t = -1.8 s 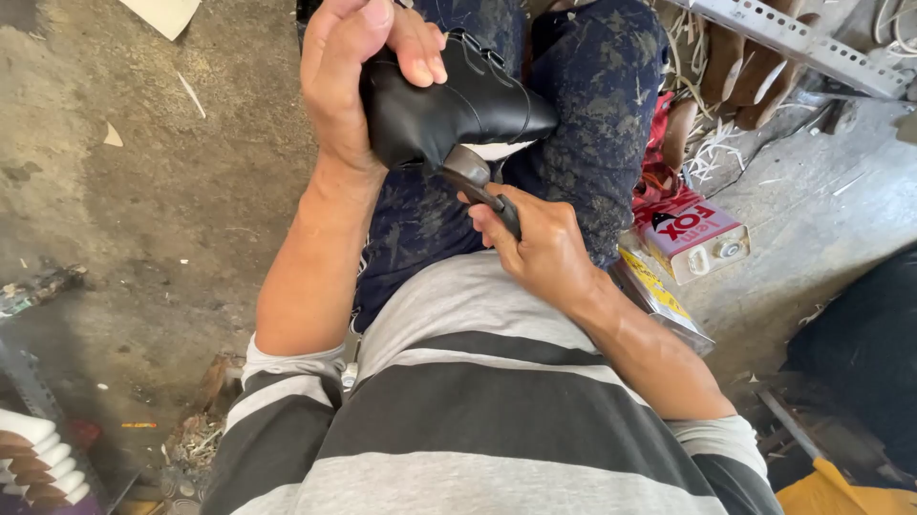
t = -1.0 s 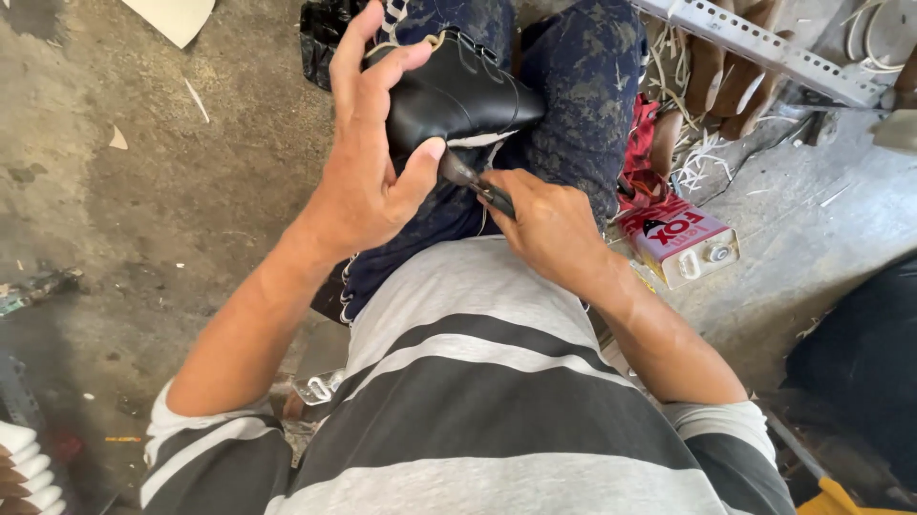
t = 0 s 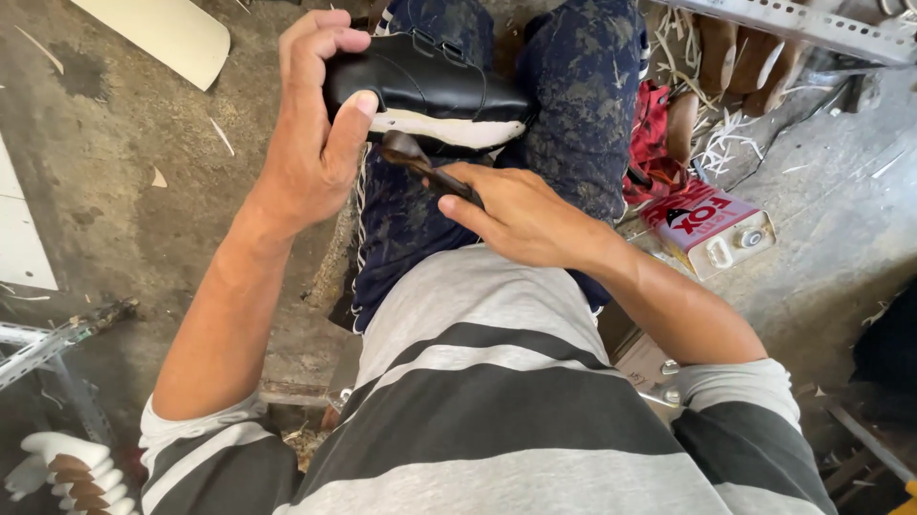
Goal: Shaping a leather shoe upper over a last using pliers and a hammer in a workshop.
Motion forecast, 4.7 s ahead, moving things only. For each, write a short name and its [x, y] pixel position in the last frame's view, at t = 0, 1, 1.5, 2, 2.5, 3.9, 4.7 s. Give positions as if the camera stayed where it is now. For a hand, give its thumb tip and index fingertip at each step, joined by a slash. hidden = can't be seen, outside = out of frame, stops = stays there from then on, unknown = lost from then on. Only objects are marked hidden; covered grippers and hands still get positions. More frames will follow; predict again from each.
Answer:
black leather shoe on a last: [427, 94] [430, 91] [421, 118] [416, 113] [433, 99] [383, 104] [471, 113]
dark metal lasting pliers: [430, 169] [453, 181] [440, 180] [427, 185] [546, 235] stops
cobbler's hammer with wooden handle: hidden hidden hidden hidden hidden [444, 110] [250, 269]
left hand: [366, 96]/[361, 40] [395, 122]/[392, 72] [387, 140]/[384, 90] [389, 147]/[387, 97] [405, 117]/[393, 45] [377, 123]/[363, 58] [360, 85]/[420, 55]
right hand: [443, 200]/[435, 190] [494, 210]/[473, 183] [457, 203]/[444, 166] [422, 202]/[414, 212] outside [471, 120]/[471, 117] [663, 228]/[703, 140]

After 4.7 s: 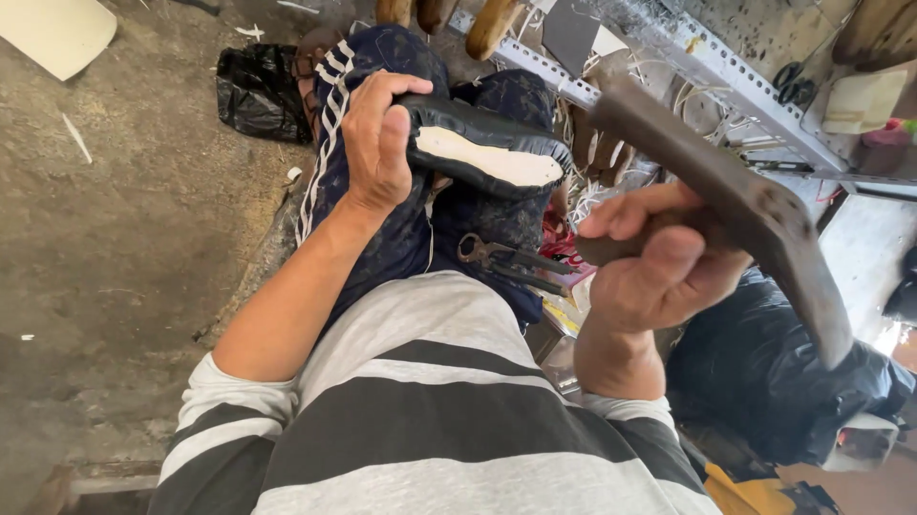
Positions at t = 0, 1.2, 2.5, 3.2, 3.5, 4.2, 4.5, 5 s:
black leather shoe on a last: [480, 149] [420, 147] [417, 161] [433, 151] [425, 146] [436, 156] [428, 158] [448, 159]
dark metal lasting pliers: [509, 262] [509, 262] [458, 214] [469, 161] [484, 170] [500, 221] [464, 202] [504, 195]
cobbler's hammer with wooden handle: [716, 207] [753, 54] [740, 63] stops
left hand: [394, 108]/[428, 93] [359, 153]/[426, 114] [383, 157]/[393, 105] [404, 143]/[418, 97] [397, 142]/[411, 93] [426, 175]/[422, 98] [408, 176]/[419, 110] [446, 176]/[471, 124]
right hand: [685, 242]/[708, 184] [735, 73]/[737, 66] [468, 247]/[441, 230] [502, 190]/[483, 169] [512, 202]/[522, 213] [499, 248]/[478, 251] [483, 234]/[463, 197] [566, 216]/[547, 182]

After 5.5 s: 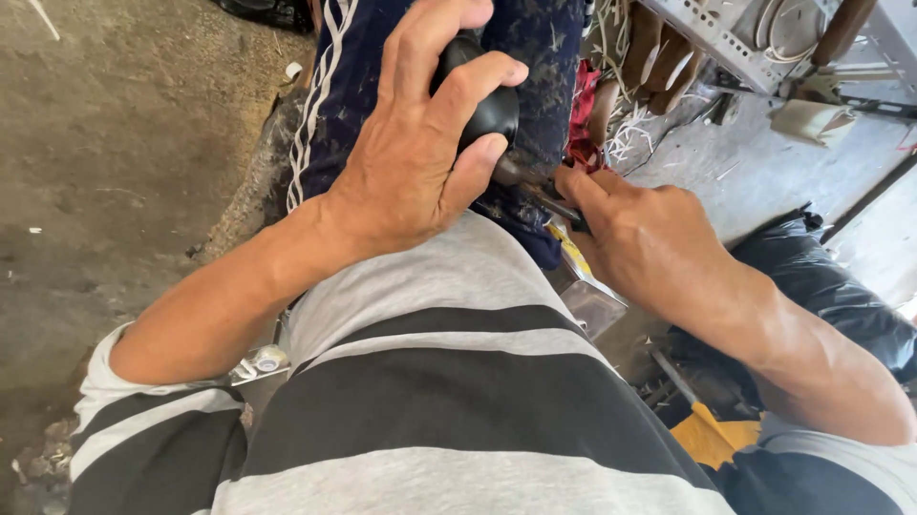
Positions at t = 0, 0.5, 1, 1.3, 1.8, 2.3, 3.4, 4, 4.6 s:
black leather shoe on a last: [480, 97] [485, 105] [482, 75] [477, 68] [475, 75] [477, 112] [501, 95] [471, 106] [462, 111]
dark metal lasting pliers: [537, 189] [524, 155] [514, 163] [518, 146] [514, 141] [495, 170] [486, 173] [469, 167] [442, 179]
left hand: [498, 133]/[514, 71] [484, 118]/[505, 58] [471, 87]/[490, 30] [469, 84]/[491, 23] [473, 90]/[492, 36] [481, 124]/[496, 77] [491, 123]/[486, 59] [449, 121]/[463, 62] [440, 138]/[466, 70]
right hand: [563, 224]/[564, 177] [571, 195]/[544, 140] [559, 192]/[527, 134] [541, 175]/[516, 120] [578, 180]/[541, 127] [519, 207]/[516, 166] [497, 192]/[507, 193] [480, 189]/[474, 147] [435, 196]/[415, 195]

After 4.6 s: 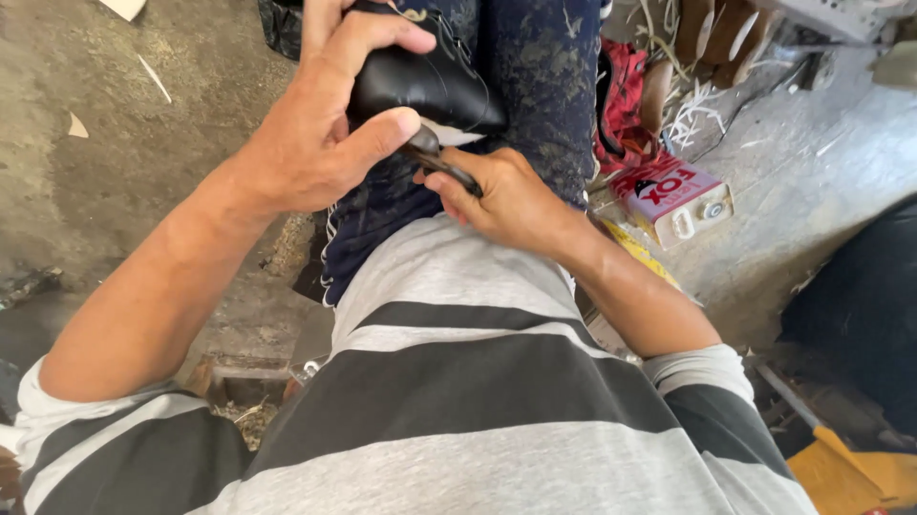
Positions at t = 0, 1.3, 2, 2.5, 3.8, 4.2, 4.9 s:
black leather shoe on a last: [427, 83] [439, 8] [412, 33] [379, 43] [457, 70] [440, 70] [458, 56]
dark metal lasting pliers: [441, 162] [536, 188] stops
cobbler's hammer with wooden handle: hidden [696, 36] outside outside [570, 117] [536, 67] [485, 101]
left hand: [410, 112]/[424, 43] [512, 42]/outside [470, 51]/outside [387, 41]/outside [435, 49]/[411, 11] [427, 52]/[408, 12] [416, 69]/[415, 14]
right hand: [433, 177]/[418, 180] [614, 111]/[681, 12] [591, 17]/[572, 47] [616, 32]/[581, 17] [501, 130]/[510, 116] [485, 105]/[487, 79] [451, 113]/[457, 99]

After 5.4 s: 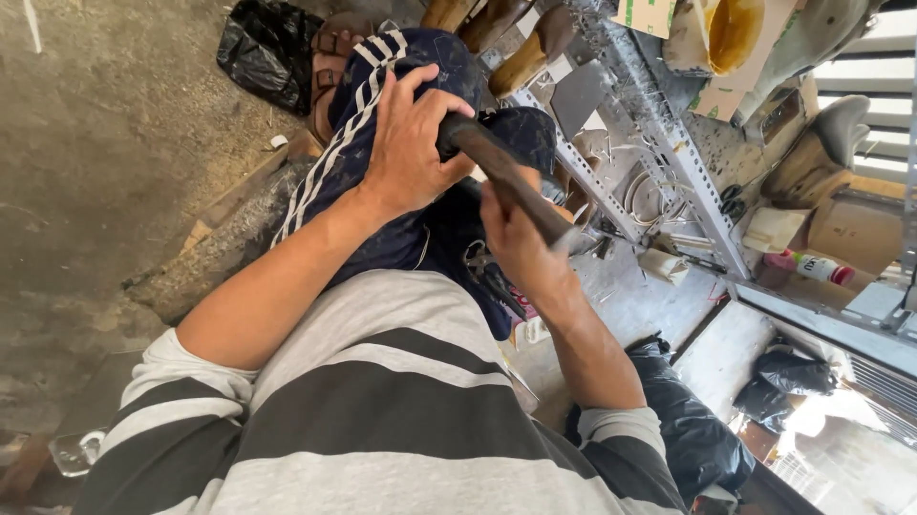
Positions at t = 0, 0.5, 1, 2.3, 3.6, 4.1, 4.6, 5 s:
black leather shoe on a last: [484, 154] [508, 177] [509, 172] [489, 175] [492, 168] [491, 171] [502, 157] [509, 164]
cobbler's hammer with wooden handle: [509, 180] [708, 219] [688, 201] [595, 192] [572, 207] [639, 224] [637, 186] [601, 196]
left hand: [480, 164]/[466, 118] [444, 99]/[467, 63] [439, 90]/[466, 46] [580, 45]/[582, 99] [585, 40]/[583, 104] [586, 45]/[578, 108] outside/[582, 42] [430, 107]/[475, 63]
right hand: [481, 192]/[495, 189] [667, 228]/[684, 191] [644, 211]/[639, 193] [568, 195]/[572, 178] [546, 193]/[548, 203] [600, 211]/[605, 206] [601, 228]/[592, 203] [579, 206]/[566, 196]

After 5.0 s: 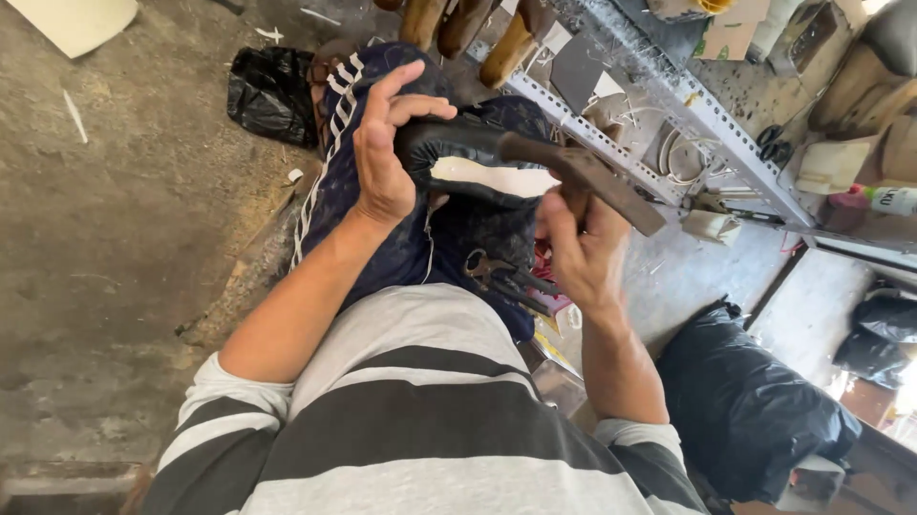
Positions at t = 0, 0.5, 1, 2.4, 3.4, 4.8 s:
black leather shoe on a last: [473, 164] [448, 137] [453, 134] [470, 145] [547, 189] [561, 188]
cobbler's hammer with wooden handle: [580, 177] [492, 153] [516, 130] [615, 201] [621, 245] [652, 178]
left hand: [373, 128]/[422, 71] [362, 104]/[377, 8] [367, 96]/[381, 9] [406, 13]/outside [545, 218]/[560, 129] [564, 212]/[569, 129]
right hand: [559, 193]/[546, 183] [464, 179]/[493, 166] [486, 149]/[481, 167] [578, 196]/[569, 203] [616, 254]/[617, 232] [632, 189]/[645, 205]

